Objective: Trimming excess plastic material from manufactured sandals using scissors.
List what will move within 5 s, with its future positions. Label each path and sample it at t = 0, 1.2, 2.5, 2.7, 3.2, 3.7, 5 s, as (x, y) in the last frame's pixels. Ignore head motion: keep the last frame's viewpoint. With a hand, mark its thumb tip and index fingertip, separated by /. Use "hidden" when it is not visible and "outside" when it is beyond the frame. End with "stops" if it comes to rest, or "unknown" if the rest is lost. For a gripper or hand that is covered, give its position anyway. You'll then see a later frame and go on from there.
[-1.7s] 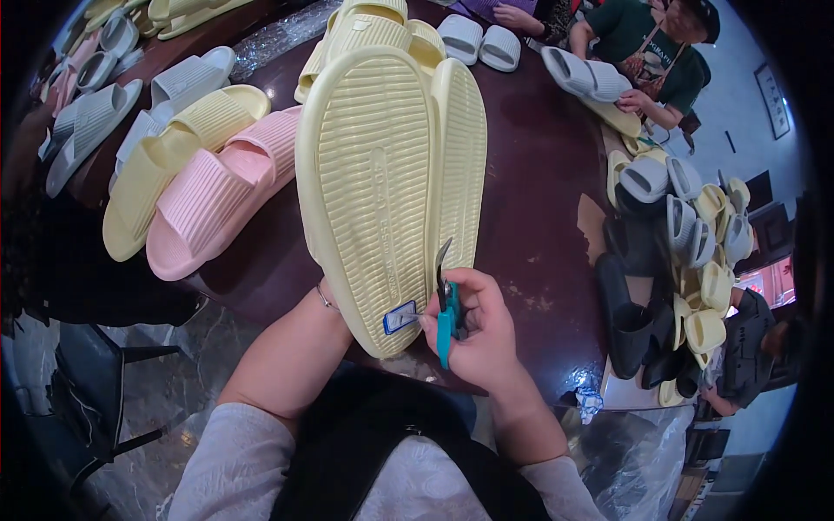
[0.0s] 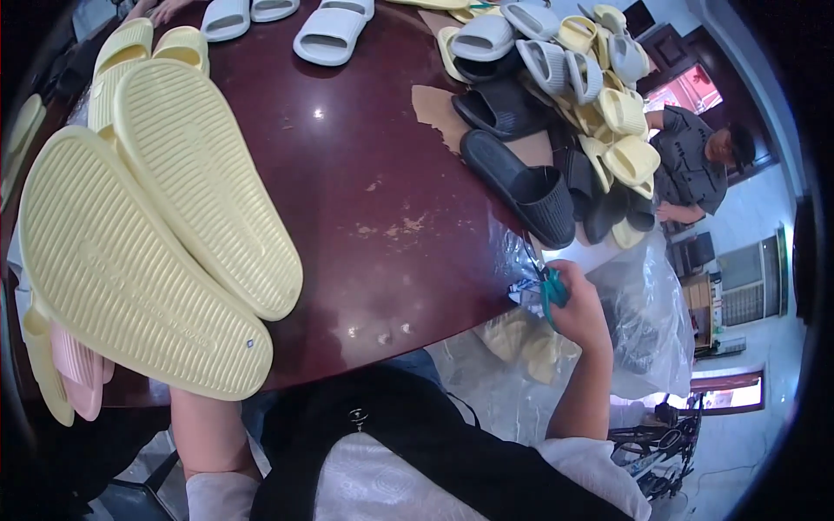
teal-handled scissors: (547, 283) (471, 280) (424, 214) (420, 196) (409, 209) (419, 266) (460, 270)
pale yellow sandal: (137, 267) (304, 284) (338, 303) (338, 303) (333, 316) (308, 316) (372, 370)
pale yellow sandal: (208, 185) (198, 155) (274, 248) (276, 224) (269, 231) (224, 222) (304, 269)
left hand: (310, 171)/(354, 151) (249, 285)/(221, 231) (242, 271)/(212, 228) (273, 269)/(245, 211) (309, 295)/(331, 246) (258, 309)/(282, 273) (317, 369)/(351, 361)
right hand: (542, 296)/(550, 263) (437, 302)/(439, 228) (411, 222)/(431, 197) (406, 211)/(427, 184) (398, 233)/(409, 190) (415, 290)/(409, 227) (443, 319)/(445, 247)

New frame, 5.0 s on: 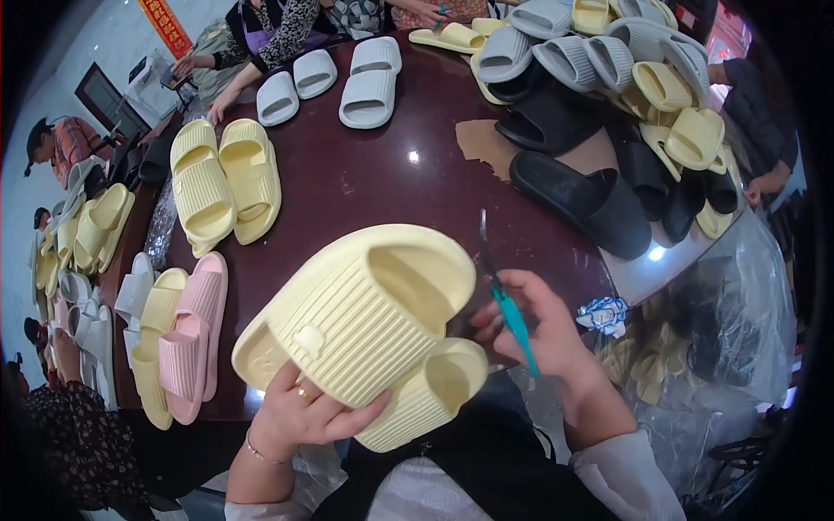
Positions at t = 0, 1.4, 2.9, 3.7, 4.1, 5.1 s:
teal-handled scissors: (504, 302) (532, 279) (458, 340) (416, 308) (434, 382) (617, 240)
pale yellow sandal: (420, 397) (400, 293) (377, 323) (118, 336) (123, 328) (98, 339)
pale yellow sandal: (354, 313) (264, 262) (287, 261) (127, 295) (140, 287) (134, 278)
left hand: (367, 393)/(391, 387) (286, 313)/(273, 297) (379, 411)/(322, 336) (108, 374)/(110, 362) (108, 372)/(109, 367) (353, 363)/(360, 355)
right hand: (486, 351)/(490, 280) (505, 297)/(519, 266) (423, 362)/(443, 304) (401, 332)/(403, 294) (439, 406)/(408, 366) (601, 242)/(625, 213)

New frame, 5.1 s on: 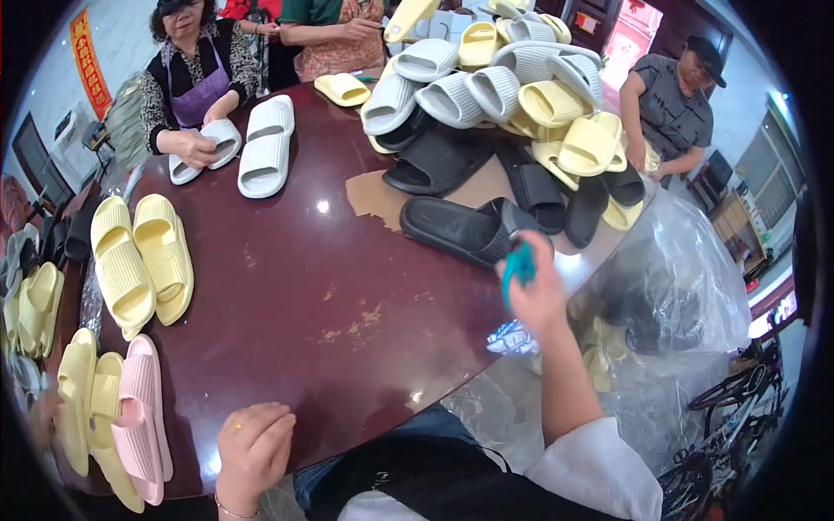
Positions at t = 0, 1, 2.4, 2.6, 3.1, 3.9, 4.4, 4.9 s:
teal-handled scissors: (519, 264) (344, 386) (396, 273) (388, 267) (397, 356) (379, 355) (395, 349) (402, 310)
black sandal: (467, 231) (297, 426) (248, 365) (246, 362) (225, 375) stops
black sandal: (532, 186) (532, 186) (375, 362) (369, 364) (360, 367) stops
thin plastic string: hidden (272, 323) (272, 323) (318, 360) (296, 355) (270, 368) hidden hidden
left hand: (286, 429)/(289, 420) (260, 410)/(251, 384) (308, 392)/(298, 355) (307, 377)/(292, 343) (290, 370)/(284, 364) (278, 378)/(272, 381) (175, 418)/(182, 417) (241, 517)/(239, 520)
right hand: (503, 270)/(522, 237) (357, 407)/(337, 363) (392, 289)/(387, 251) (382, 283)/(380, 244) (411, 376)/(392, 334) (393, 375)/(368, 340) (407, 361)/(386, 325) (411, 324)/(401, 285)

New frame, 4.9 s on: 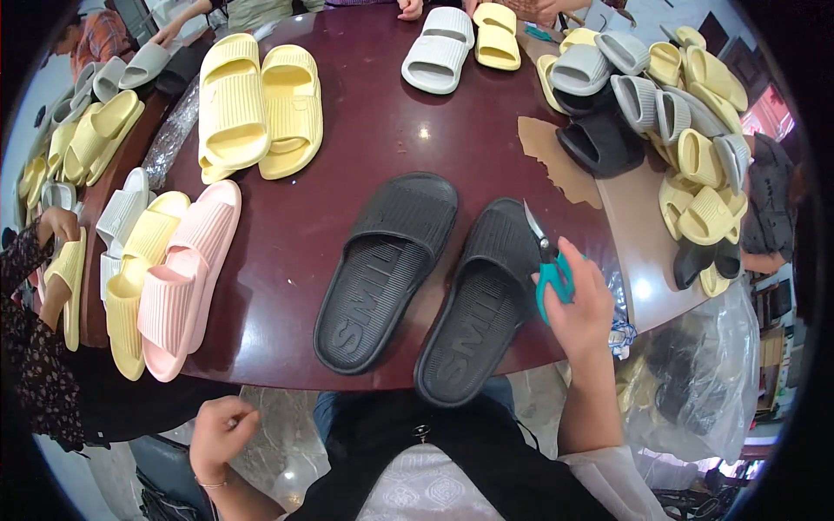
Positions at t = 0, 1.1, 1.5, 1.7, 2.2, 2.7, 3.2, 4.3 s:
teal-handled scissors: (550, 263) (537, 289) (537, 297) (489, 292) (440, 281) (434, 325) (352, 316) (354, 336)
black sandal: (386, 271) (388, 242) (390, 195) (381, 201) (385, 204) (384, 212) (389, 193) (391, 192)
black sandal: (480, 302) (459, 302) (262, 209) (270, 222) (276, 225) (269, 228) (278, 227) (282, 225)
blue-edged white sticker: hidden hidden (339, 365) (341, 342) (346, 344) (320, 334) (321, 336) (324, 342)
left hand: (260, 419)/(253, 421) (447, 267)/(449, 227) (355, 214)/(354, 173) (330, 212)/(349, 184) (304, 213)/(343, 188) (306, 229)/(317, 204) (290, 239)/(312, 219) (302, 212)/(332, 191)
right hand: (548, 280)/(564, 240) (527, 302)/(547, 260) (516, 306)/(543, 258) (469, 307)/(491, 259) (427, 296)/(441, 254) (411, 343)/(426, 291) (341, 342)/(338, 281) (345, 352)/(343, 299)

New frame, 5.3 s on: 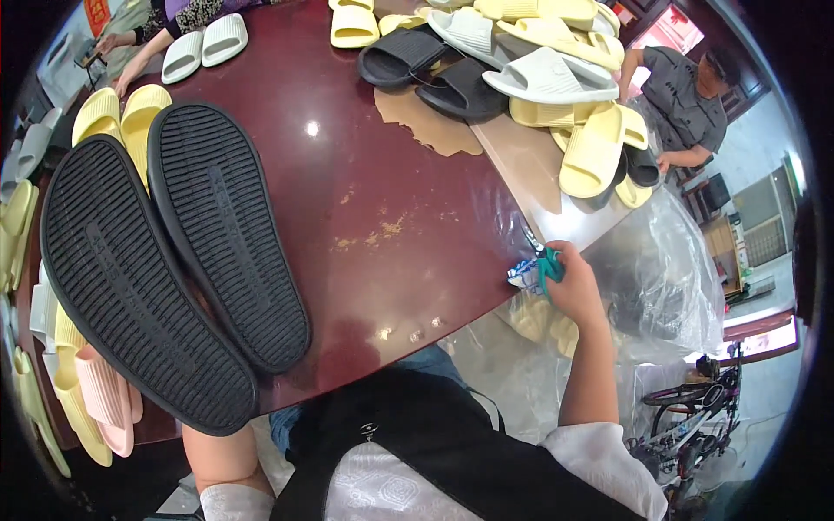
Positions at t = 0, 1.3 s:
teal-handled scissors: (545, 260) (416, 241)
black sandal: (228, 234) (230, 263)
black sandal: (141, 287) (308, 314)
left hand: (326, 262)/(344, 213) (255, 293)/(271, 254)
right hand: (546, 273)/(554, 247) (402, 265)/(412, 214)

